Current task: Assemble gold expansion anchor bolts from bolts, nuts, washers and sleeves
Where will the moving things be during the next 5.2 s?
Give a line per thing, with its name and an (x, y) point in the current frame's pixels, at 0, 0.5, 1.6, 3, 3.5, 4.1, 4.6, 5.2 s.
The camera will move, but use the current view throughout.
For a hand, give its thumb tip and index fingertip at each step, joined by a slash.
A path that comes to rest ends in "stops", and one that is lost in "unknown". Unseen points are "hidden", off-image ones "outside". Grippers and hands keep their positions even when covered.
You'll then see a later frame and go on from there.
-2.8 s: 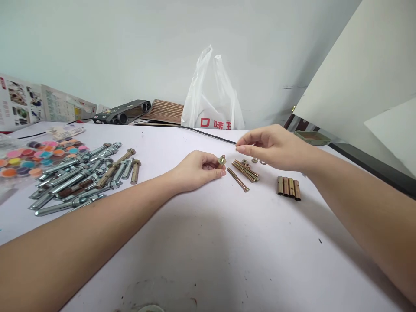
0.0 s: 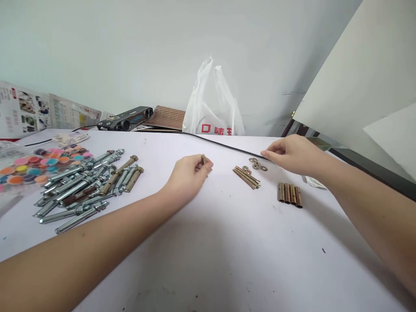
gold threaded bolt: (202, 162) (213, 169) (215, 173) (214, 170) stops
gold expansion sleeve: (281, 192) (281, 195) (222, 162) hidden hidden hidden hidden hidden
gold flat washer: (264, 168) (264, 168) (264, 168) (264, 168) (263, 166) (216, 164) stops
gold hex nut: (245, 168) (245, 168) (245, 168) (245, 168) (245, 168) (246, 168) (246, 167) (242, 160)
left hand: (212, 163)/(211, 170) (221, 172)/(218, 175) (226, 175)/(223, 180) (228, 178)/(223, 172) (227, 173)/(223, 176) (226, 176)/(224, 178) stops
right hand: (261, 155)/(269, 162) (270, 187)/(297, 183) (227, 147)/(221, 146) (251, 143)/(250, 149) (263, 169)/(267, 170) (214, 162)/(220, 170) (243, 167)/(255, 174) (243, 163)/(248, 168)

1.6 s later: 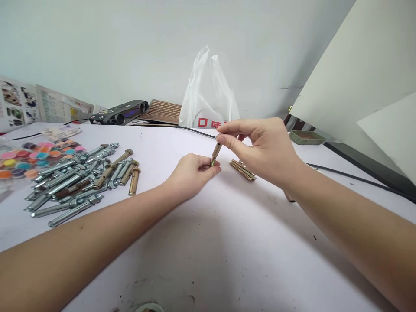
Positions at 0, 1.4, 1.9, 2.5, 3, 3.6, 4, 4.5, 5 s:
gold flat washer: (261, 161) (261, 161) (260, 159) (212, 156) (212, 158) (214, 158) hidden hidden hidden
gold hex nut: (242, 161) (242, 161) (242, 161) (243, 160) (243, 160) (239, 152) (213, 156) (214, 161) (214, 154)
right hand: (224, 138)/(217, 137) (248, 135)/(247, 141) (259, 162)/(263, 164) (211, 154)/(217, 162) (240, 160)/(251, 167) (240, 155)/(244, 160) (220, 157)/(210, 157) (216, 157)/(225, 165) (226, 145)/(227, 164)

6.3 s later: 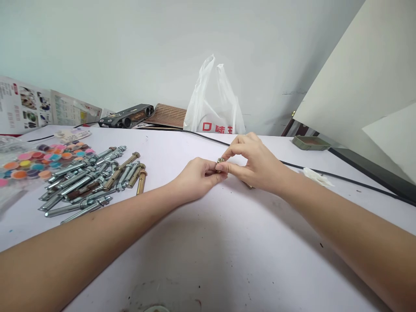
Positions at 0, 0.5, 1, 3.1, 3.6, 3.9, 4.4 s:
gold threaded bolt: (219, 166) (220, 171) (190, 162) hidden (152, 181) stops
gold hex nut: (220, 161) (206, 160) (193, 158) hidden hidden hidden hidden
gold expansion sleeve: (292, 197) (292, 197) (292, 197) (254, 164) (252, 158) (248, 160) (252, 153)
left hand: (229, 175)/(226, 180) (228, 175)/(224, 184) (194, 170)/(183, 175) (187, 172)/(178, 176) (240, 178)/(234, 178) (235, 176)/(230, 184) (232, 182)/(231, 183)
right hand: (221, 164)/(223, 164) (222, 163)/(227, 169) (257, 170)/(276, 179) (253, 160)/(257, 170) (253, 156)/(255, 160) (249, 158)/(248, 158) (254, 154)/(251, 151)

